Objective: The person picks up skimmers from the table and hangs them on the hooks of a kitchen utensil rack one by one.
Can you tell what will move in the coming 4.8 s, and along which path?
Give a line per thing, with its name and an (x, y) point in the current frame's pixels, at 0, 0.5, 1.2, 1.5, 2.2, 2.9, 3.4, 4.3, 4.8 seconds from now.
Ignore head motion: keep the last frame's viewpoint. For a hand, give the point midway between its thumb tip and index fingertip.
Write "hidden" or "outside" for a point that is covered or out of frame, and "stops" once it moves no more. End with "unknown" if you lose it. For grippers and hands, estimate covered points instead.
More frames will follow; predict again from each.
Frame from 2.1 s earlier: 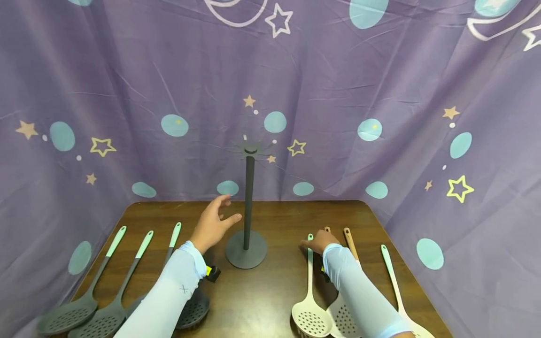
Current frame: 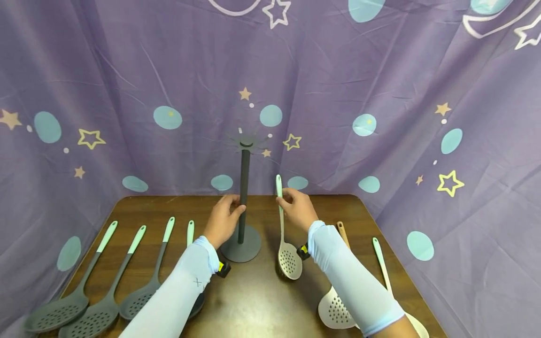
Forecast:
cream skimmer with mint handle: (282, 234) (279, 185) (266, 174) (261, 173) (259, 171) (253, 182) stops
right hand: (281, 197) (290, 165) (270, 150) (266, 153) (263, 150) (260, 155) (257, 166) (284, 189) (298, 196)

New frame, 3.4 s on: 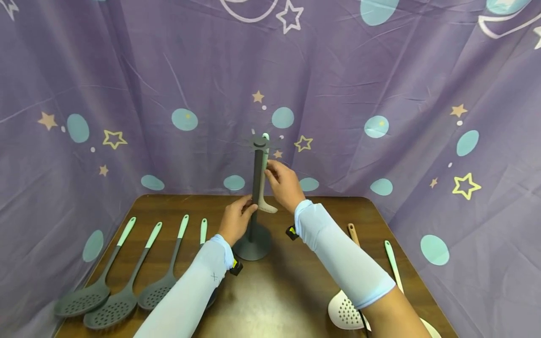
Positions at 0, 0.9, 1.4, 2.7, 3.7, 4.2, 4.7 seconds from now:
white skimmer with wooden handle: (341, 292) (341, 292) (341, 292) (340, 279) (326, 259) (310, 229) (293, 200)
right hand: (269, 166) (295, 189) (309, 196) (344, 242) (322, 224) (313, 201) (302, 178)

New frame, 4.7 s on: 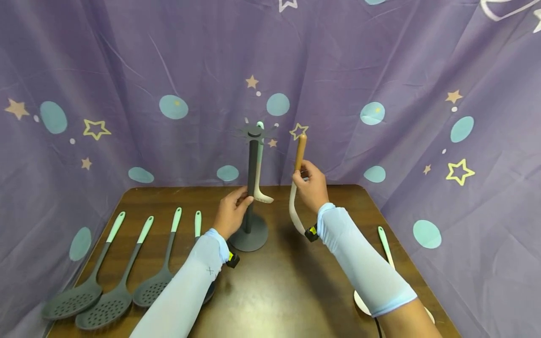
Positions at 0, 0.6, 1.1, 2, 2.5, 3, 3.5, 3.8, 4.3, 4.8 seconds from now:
white skimmer with wooden handle: (293, 192) (281, 176) (279, 176) (269, 180) stops
right hand: (300, 169) (284, 156) (278, 157) (272, 159) (274, 164) (315, 172) (341, 183) (344, 190) (356, 203) (360, 235)

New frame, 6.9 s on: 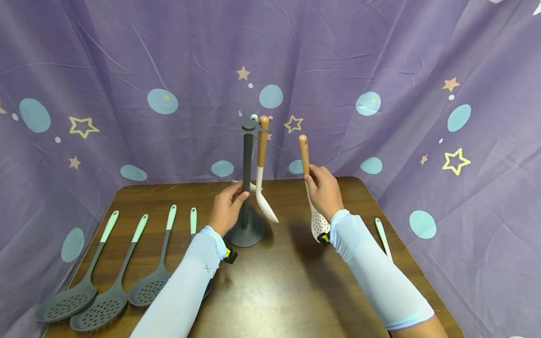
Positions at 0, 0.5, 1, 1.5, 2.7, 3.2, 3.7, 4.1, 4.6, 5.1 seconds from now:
white skimmer with wooden handle: (310, 195) (299, 179) (287, 180) (279, 183) (265, 187) stops
right hand: (310, 173) (300, 160) (289, 160) (281, 163) (269, 166) (267, 167) (266, 171) (294, 179) (334, 188) (367, 206)

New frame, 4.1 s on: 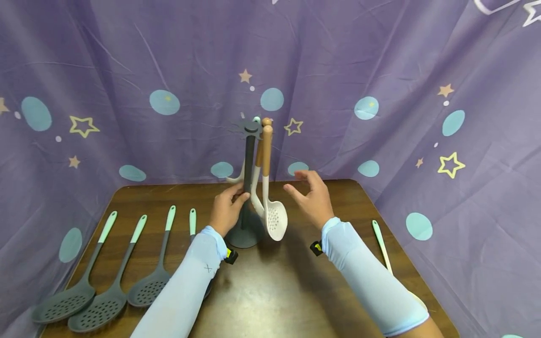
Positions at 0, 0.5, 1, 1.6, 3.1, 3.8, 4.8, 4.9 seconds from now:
cream skimmer with mint handle: (390, 269) (390, 269) (390, 269) (390, 269) (373, 256) (354, 236) (306, 203) (303, 202)
right hand: (295, 181) (333, 190) (365, 208) (384, 237) (379, 235) (358, 204) (310, 180) (307, 178)

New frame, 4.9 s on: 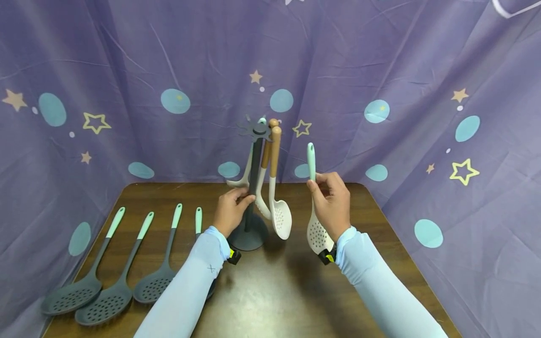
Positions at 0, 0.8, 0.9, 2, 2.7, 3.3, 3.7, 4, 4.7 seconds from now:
cream skimmer with mint handle: (314, 205) (288, 201) (287, 201) (270, 201) (264, 199) stops
right hand: (315, 181) (286, 177) (284, 177) (271, 176) (266, 177) (270, 176) (284, 163) (270, 140) (258, 136)

